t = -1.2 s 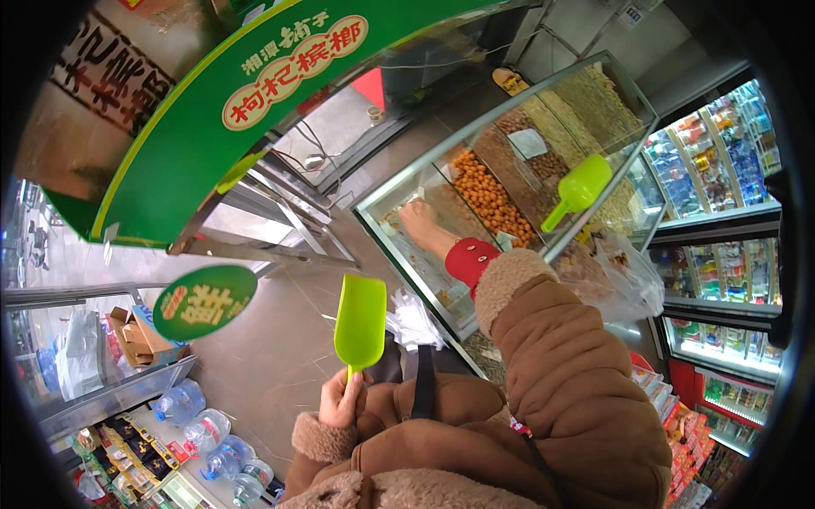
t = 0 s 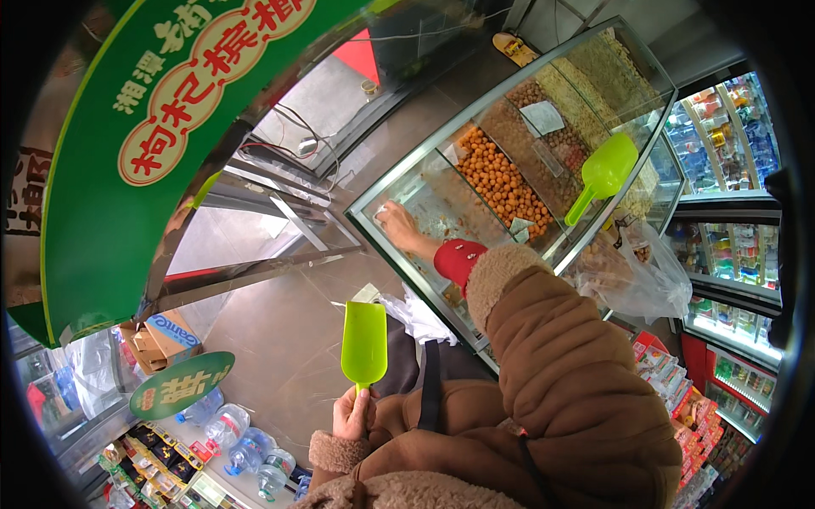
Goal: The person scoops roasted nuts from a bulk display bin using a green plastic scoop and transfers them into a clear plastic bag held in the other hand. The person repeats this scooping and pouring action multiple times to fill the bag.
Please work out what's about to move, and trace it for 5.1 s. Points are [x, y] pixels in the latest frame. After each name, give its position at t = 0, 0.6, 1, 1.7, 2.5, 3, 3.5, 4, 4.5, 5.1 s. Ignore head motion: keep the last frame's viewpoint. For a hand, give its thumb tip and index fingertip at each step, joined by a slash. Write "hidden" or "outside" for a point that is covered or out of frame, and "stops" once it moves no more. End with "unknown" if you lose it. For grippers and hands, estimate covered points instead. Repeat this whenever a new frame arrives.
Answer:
crumpled white tissue: [381, 213] [384, 216] [409, 243] [411, 211] [404, 214] [408, 193] [414, 244] [419, 179] [451, 243] [431, 243]
right hand: [385, 223]/[382, 222] [390, 223]/[386, 222] [412, 257]/[413, 255] [411, 215]/[410, 211] [415, 222]/[410, 218] [409, 192]/[410, 187] [414, 253]/[416, 252] [426, 199]/[427, 193] [453, 252]/[456, 251] [438, 248]/[437, 249]

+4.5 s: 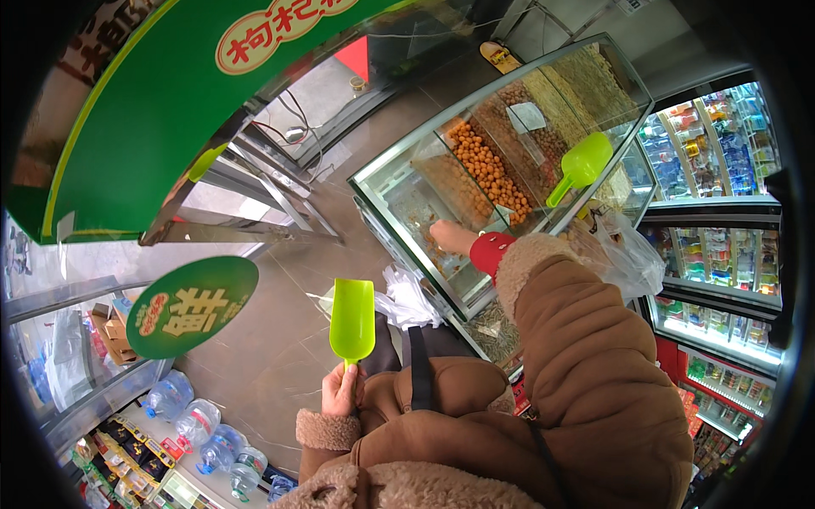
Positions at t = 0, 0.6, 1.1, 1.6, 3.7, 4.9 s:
crumpled white tissue: [433, 230] [415, 230] [420, 221] [405, 189] [432, 254] [424, 262]
right hand: [435, 239]/[438, 238] [421, 234]/[420, 235] [422, 219]/[422, 222] [409, 198]/[407, 197] [436, 253]/[435, 251] [437, 273]/[419, 270]

